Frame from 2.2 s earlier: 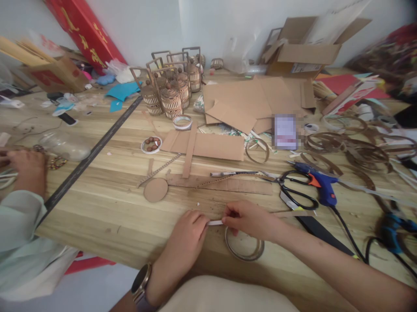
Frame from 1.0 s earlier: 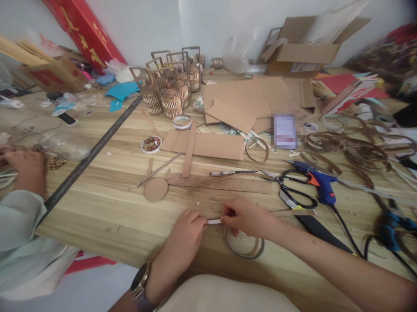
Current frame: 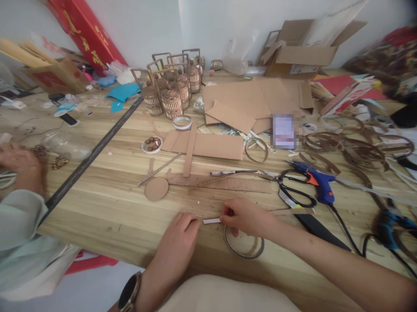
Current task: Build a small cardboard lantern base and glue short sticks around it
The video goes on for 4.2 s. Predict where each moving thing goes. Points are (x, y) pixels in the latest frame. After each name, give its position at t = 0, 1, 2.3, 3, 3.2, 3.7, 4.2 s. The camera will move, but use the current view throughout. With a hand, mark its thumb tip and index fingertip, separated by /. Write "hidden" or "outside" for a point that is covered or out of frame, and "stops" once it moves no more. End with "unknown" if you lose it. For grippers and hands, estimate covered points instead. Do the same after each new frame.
roll of double-sided tape: (244, 240) (247, 235) (252, 237) (291, 233) (291, 234) (291, 236) (266, 232)
narrow cardboard strip: (271, 212) (274, 212) (275, 213) (254, 218) (254, 218) (253, 217) (230, 215)
left hand: (196, 225)/(204, 225) (211, 220)/(214, 225) (212, 225)/(217, 223) (211, 226)/(220, 220) (210, 225)/(220, 219) (211, 225)/(220, 220) (183, 219)/(197, 213)
right hand: (225, 219)/(227, 225) (226, 217)/(227, 223) (233, 211)/(237, 226) (259, 214)/(261, 218) (258, 214)/(262, 218) (259, 214)/(262, 218) (237, 212)/(239, 215)

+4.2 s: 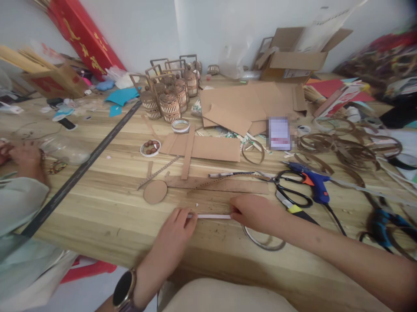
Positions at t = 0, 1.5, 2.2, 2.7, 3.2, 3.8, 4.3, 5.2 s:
roll of double-sided tape: (264, 233) (292, 233) (292, 235) (279, 232) (272, 227) (271, 219) (266, 201) (267, 203)
narrow cardboard strip: (228, 217) (236, 217) (236, 217) (227, 215) (210, 211) (206, 219) (205, 212) (200, 217)
left hand: (182, 222)/(196, 215) (217, 228)/(229, 219) (218, 227)/(229, 218) (216, 225)/(223, 226) (247, 211)/(251, 213) (255, 211)/(257, 217) (252, 207)/(249, 211) (248, 206)/(246, 210)
right hand: (236, 213)/(237, 217) (270, 215)/(270, 217) (271, 215)/(271, 218) (261, 214)/(258, 217) (259, 209)/(255, 214) (270, 212)/(265, 209) (270, 204)/(267, 213) (264, 206)/(262, 218)

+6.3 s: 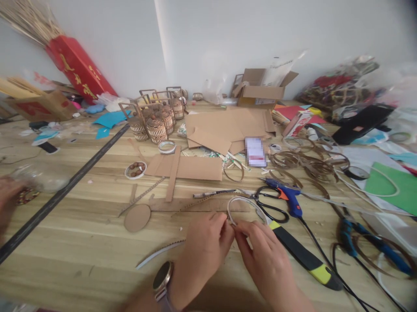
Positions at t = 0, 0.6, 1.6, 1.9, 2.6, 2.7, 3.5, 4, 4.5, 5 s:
roll of double-sided tape: (247, 214) (252, 226) stops
narrow cardboard strip: (180, 243) (212, 201) hidden hidden (196, 242) (204, 244) (207, 245) (202, 242) stops
cardboard disc with black marking: (137, 218) (137, 218) (137, 217) (140, 216) (164, 226) (186, 236) (204, 242) (196, 242) (197, 242) (200, 242)
left hand: (222, 222)/(225, 236) (206, 201)/(210, 213) (136, 217)/(136, 218) (140, 217)/(133, 213) (158, 225)/(159, 223) (179, 237)/(186, 238) (194, 243)/(204, 243) (163, 250)/(169, 247) (182, 241)/(190, 238) (187, 244)/(193, 234)
right hand: (238, 229)/(236, 236) (254, 246)/(251, 241) unknown

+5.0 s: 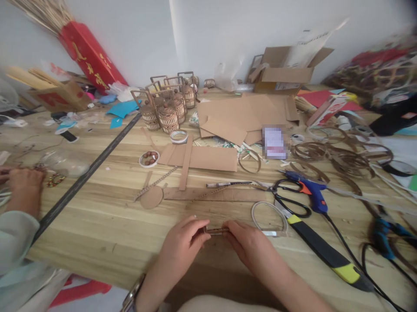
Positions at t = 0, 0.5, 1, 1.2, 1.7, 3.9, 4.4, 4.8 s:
narrow cardboard strip: (218, 232) (226, 234) (237, 234) (237, 230) (218, 231) (277, 203) (254, 231) (248, 229)
cardboard disc with black marking: (215, 231) (218, 231) (217, 231) (217, 233) (221, 231) (211, 211) stops
left hand: (201, 232)/(208, 222) (201, 230)/(208, 234) (200, 231)/(206, 236) (200, 232)/(208, 234) (203, 234)/(213, 237) (198, 205)/(199, 195) (204, 211)/(207, 201) (215, 219)/(211, 227)
right hand: (230, 231)/(224, 237) (238, 238)/(229, 226) (278, 232)/(275, 234) (268, 227)/(263, 226) (224, 234)/(216, 234) (237, 233)/(229, 214) (219, 221)/(215, 231) (221, 222)/(221, 234)

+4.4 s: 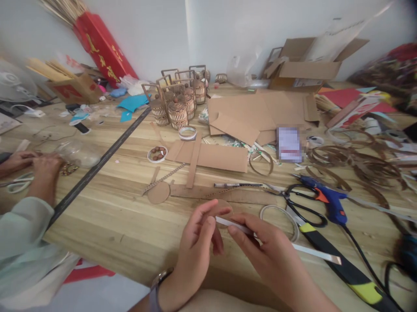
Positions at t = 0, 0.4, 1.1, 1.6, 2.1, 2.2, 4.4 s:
narrow cardboard strip: (267, 238) (260, 235) (260, 236) (247, 244) (241, 239) (241, 239) (204, 209)
left hand: (213, 213)/(215, 201) (224, 222)/(219, 229) (223, 222)/(218, 231) (222, 227)/(221, 236) (219, 233)/(224, 244) (219, 234)/(224, 243) (173, 215)/(172, 209)
right hand: (229, 225)/(224, 234) (231, 225)/(230, 237) (231, 225)/(228, 228) (231, 223)/(226, 229) (235, 228)/(231, 238) (235, 228)/(231, 237) (354, 219)/(343, 206)

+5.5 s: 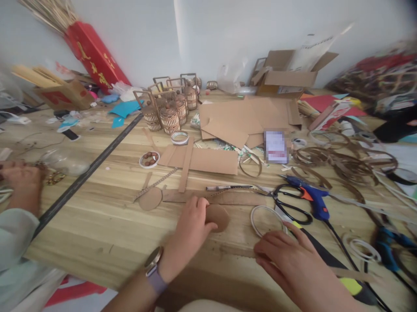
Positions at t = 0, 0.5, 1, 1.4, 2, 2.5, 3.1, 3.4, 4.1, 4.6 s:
narrow cardboard strip: (254, 253) (262, 236) (261, 239) (262, 239) (264, 239) (285, 246) (264, 240) stops
cardboard disc with black marking: (216, 218) (212, 226) (214, 229) (214, 230) (216, 232) (212, 249) (196, 223) (202, 222) (216, 232) (217, 232)
left hand: (210, 223)/(208, 213) (206, 228)/(210, 226) (205, 232)/(214, 229) (205, 233)/(215, 230) (207, 234)/(217, 232) (196, 244)/(214, 251) (176, 226)/(188, 225) (196, 228)/(200, 216) (202, 236)/(223, 227) (203, 236)/(225, 230)
right hand: (261, 243)/(261, 258) (235, 228)/(232, 235) (236, 227)/(232, 235) (235, 227)/(234, 236) (235, 228)/(234, 236) (237, 229)/(235, 235) stops

